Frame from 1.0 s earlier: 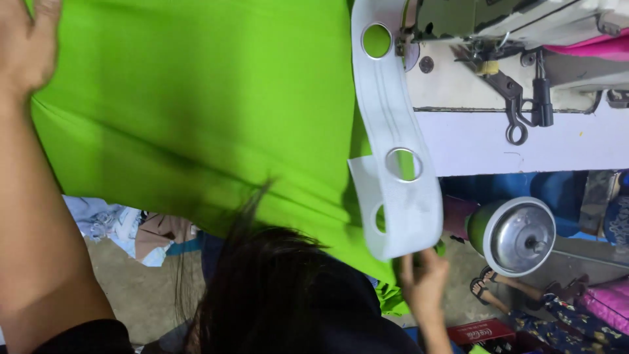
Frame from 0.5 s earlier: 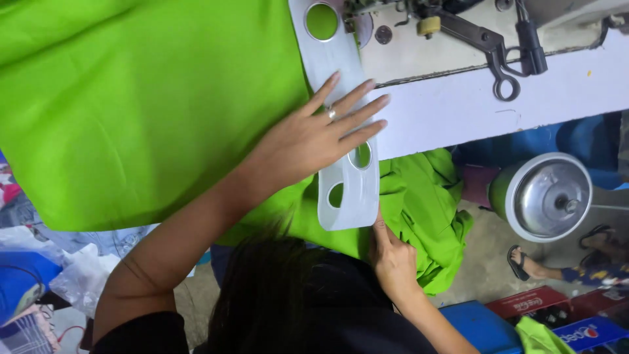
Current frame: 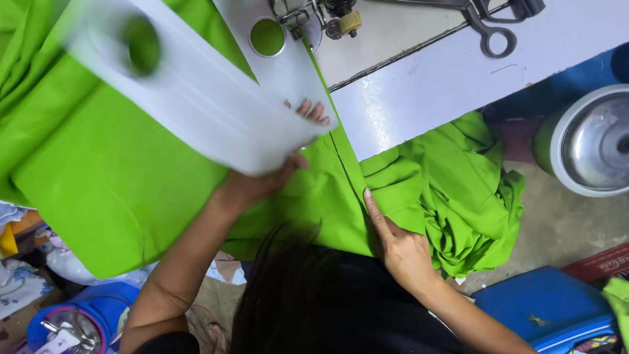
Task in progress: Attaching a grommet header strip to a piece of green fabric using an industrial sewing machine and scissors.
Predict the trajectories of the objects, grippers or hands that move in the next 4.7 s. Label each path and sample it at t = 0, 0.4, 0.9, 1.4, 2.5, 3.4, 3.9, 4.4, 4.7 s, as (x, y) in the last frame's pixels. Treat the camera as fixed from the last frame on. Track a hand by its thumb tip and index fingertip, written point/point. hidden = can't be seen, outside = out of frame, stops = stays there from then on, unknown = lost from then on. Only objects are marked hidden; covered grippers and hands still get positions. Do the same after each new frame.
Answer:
white grommet header strip: (280, 113) (296, 110) (295, 99) (281, 77) (301, 80) (312, 133) (308, 140) (311, 136) (316, 133)
green fabric: (201, 172) (189, 138) (185, 131) (181, 119) (181, 113) (175, 122) (175, 126) (168, 121) (159, 148)
left hand: (298, 149)/(314, 126) (316, 155)/(325, 126) (312, 143)/(314, 121) (306, 122)/(304, 105) (322, 148)/(315, 132) (318, 124)/(327, 85) (321, 125)/(320, 80) (308, 105)/(303, 59) (252, 148)/(215, 106)
right hand: (395, 236)/(371, 198) (394, 230)/(369, 195) (391, 218)/(365, 183) (379, 196)/(358, 164) (380, 200)/(361, 168) (374, 203)/(365, 177) (375, 198)/(362, 156) (373, 188)/(352, 144) (364, 198)/(372, 185)

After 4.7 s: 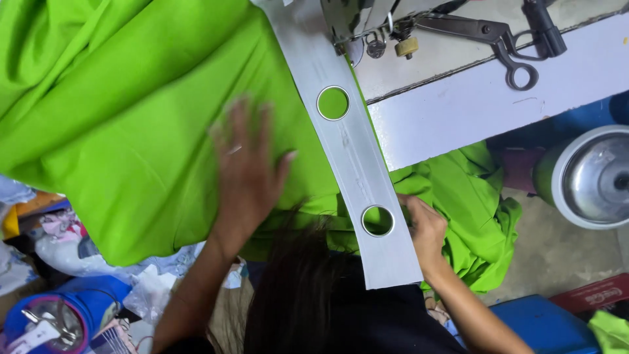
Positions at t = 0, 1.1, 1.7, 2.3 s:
white grommet header strip: (346, 143) (369, 168) (363, 163) (357, 156)
green fabric: (201, 143) (234, 163) (241, 144) (237, 146)
left hand: (289, 151)/(261, 108) (351, 182)/(400, 145) (352, 162)/(387, 148) (349, 162)/(379, 143)
right hand: (388, 208)/(396, 197) (414, 252)/(418, 260) (414, 237)/(404, 216) (416, 231)/(403, 210)

